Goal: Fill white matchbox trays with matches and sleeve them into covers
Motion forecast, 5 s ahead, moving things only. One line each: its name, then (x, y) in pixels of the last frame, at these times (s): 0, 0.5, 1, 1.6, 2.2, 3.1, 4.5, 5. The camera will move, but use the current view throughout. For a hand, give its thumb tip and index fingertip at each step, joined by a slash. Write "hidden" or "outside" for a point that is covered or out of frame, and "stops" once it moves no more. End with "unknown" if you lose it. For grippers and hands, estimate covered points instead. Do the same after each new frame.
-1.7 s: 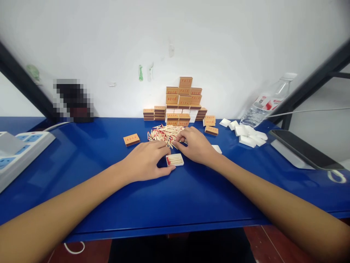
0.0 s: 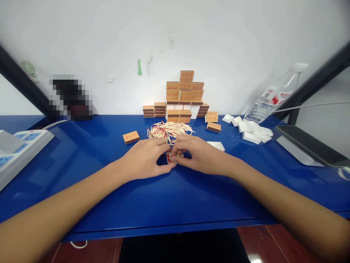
white matchbox tray: (173, 158) (174, 158) (176, 158) (176, 158) (175, 158) (175, 157) (179, 170) (179, 168)
red-tipped match: hidden hidden hidden (178, 145) (181, 147) (175, 155) hidden hidden
left hand: (174, 162)/(167, 158) (174, 163)/(166, 158) (174, 164)/(168, 156) (174, 164)/(168, 156) (174, 164)/(168, 157) (174, 163)/(166, 158) (178, 176)/(172, 167) (178, 177)/(171, 168)
right hand: (174, 158)/(175, 161) (175, 157)/(175, 161) (180, 143)/(182, 145) (180, 144)/(183, 146) (181, 147)/(186, 149) (175, 153)/(179, 156) (178, 148)/(178, 148) (181, 145)/(185, 148)

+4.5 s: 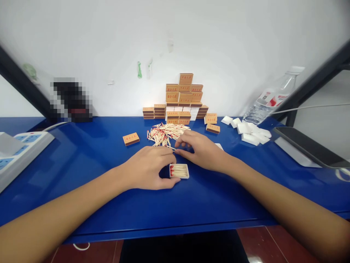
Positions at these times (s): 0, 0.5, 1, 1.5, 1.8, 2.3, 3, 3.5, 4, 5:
white matchbox tray: (179, 171) (179, 170) (177, 166) (176, 165) (175, 162) (173, 159) (180, 173) (173, 157) (175, 160) (175, 162)
red-tipped match: (174, 149) (178, 147) (183, 147) (183, 147) (183, 147) (173, 157) hidden hidden hidden hidden
left hand: (178, 177)/(172, 169) (178, 178)/(171, 169) (177, 173)/(168, 166) (177, 172)/(168, 166) (175, 169)/(166, 164) (173, 164)/(161, 161) (180, 180)/(172, 172) (173, 163)/(165, 160) (175, 166)/(165, 163) (176, 168)/(164, 164)
right hand: (178, 149)/(178, 149) (181, 146)/(185, 149) (188, 147)/(192, 149) (188, 147)/(192, 149) (184, 146)/(188, 150) (175, 154)/(179, 158) (173, 147)/(178, 150) (177, 151)/(182, 155) (177, 156)/(180, 158) (177, 160)/(176, 162)

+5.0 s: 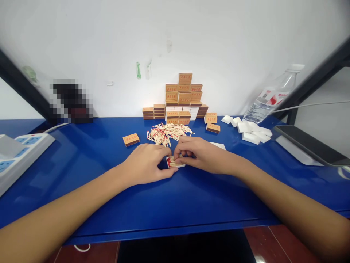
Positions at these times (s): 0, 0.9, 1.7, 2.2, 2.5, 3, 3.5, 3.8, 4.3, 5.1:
right hand: (178, 160)/(176, 162) (176, 162)/(175, 166) (181, 139)/(184, 140) (179, 141)/(183, 142) (182, 143)/(185, 144) (194, 144)/(195, 146) (190, 140)/(193, 144) (180, 146)/(185, 145) (183, 147)/(189, 148) (186, 141)/(194, 145)

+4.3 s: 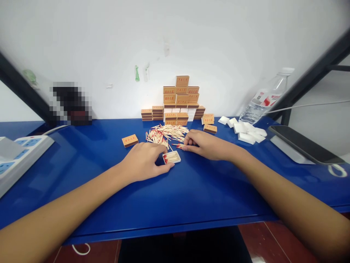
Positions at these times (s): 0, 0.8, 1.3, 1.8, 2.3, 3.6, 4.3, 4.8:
small bunch of red-tipped matches: (181, 146) (184, 144) (172, 156) (171, 156) hidden hidden hidden hidden
red-tipped match: hidden hidden hidden hidden (179, 150) (172, 142) (171, 153) hidden
left hand: (172, 164)/(165, 159) (171, 163)/(164, 160) (172, 163)/(161, 161) (172, 163)/(160, 161) (171, 164)/(163, 159) (169, 141)/(166, 145) (170, 162)/(162, 157) (170, 161)/(162, 157)
right hand: (181, 148)/(187, 149) (184, 142)/(191, 146) (173, 156)/(176, 158) (174, 156)/(176, 158) (182, 156)/(184, 158) (174, 146)/(174, 148) (175, 150)/(174, 152) (181, 142)/(189, 146)

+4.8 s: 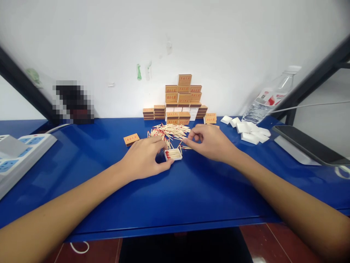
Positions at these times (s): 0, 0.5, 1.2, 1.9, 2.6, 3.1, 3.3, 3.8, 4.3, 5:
red-tipped match: hidden (182, 148) (174, 156) hidden hidden hidden hidden hidden hidden hidden
red-tipped match: hidden hidden hidden (185, 147) (182, 148) (175, 158) (175, 159) (175, 159) hidden hidden
red-tipped match: hidden hidden hidden hidden hidden hidden hidden hidden (179, 146) (175, 153)
left hand: (171, 160)/(164, 156) (173, 165)/(167, 159) (173, 165)/(167, 159) (174, 166)/(168, 161) (174, 166)/(167, 160) (174, 166)/(164, 162) (174, 166)/(166, 161) (174, 166)/(164, 163) (175, 167)/(170, 160) (173, 165)/(166, 160)
right hand: (183, 141)/(191, 145) (185, 149)/(187, 151) (179, 152)/(180, 155) (188, 146)/(189, 146) (185, 146)/(188, 150) (178, 160)/(181, 162) (180, 159)/(183, 162) (178, 158)/(180, 161) (185, 145)/(181, 145) (179, 152)/(180, 155)

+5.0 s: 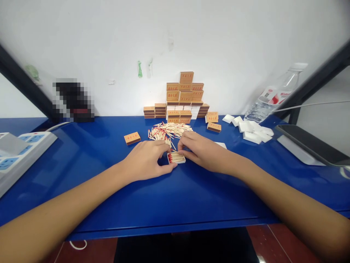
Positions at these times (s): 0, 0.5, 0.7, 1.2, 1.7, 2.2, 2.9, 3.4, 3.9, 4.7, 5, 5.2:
white matchbox tray: (177, 158) (177, 158) (176, 158) (176, 158) (177, 158) (178, 159) (177, 159) (177, 159) (177, 158) (174, 145) stops
orange matchbox cover: (214, 127) (214, 127) (214, 127) (214, 127) (214, 127) (214, 127) (214, 127) (214, 127) (208, 129) (200, 131) (189, 141) (188, 140)
red-tipped match: hidden hidden hidden hidden hidden (182, 145) (176, 156) (176, 157) hidden hidden hidden hidden
left hand: (174, 164)/(167, 159) (175, 164)/(166, 160) (175, 163)/(167, 158) (174, 164)/(166, 159) (175, 165)/(169, 159) (176, 166)/(171, 158) (176, 165)/(168, 160) (176, 165)/(168, 161) (176, 165)/(170, 159) (172, 152)/(167, 148) stops
right hand: (180, 151)/(181, 154) (180, 152)/(179, 156) (180, 153)/(177, 158) (178, 155)/(177, 158) (181, 144)/(183, 147) (185, 145)/(187, 148) (181, 160)/(183, 161) (178, 159)/(183, 159) (200, 142)/(205, 139) (202, 140)/(202, 132) (191, 151)/(190, 141) (191, 150)/(189, 138)

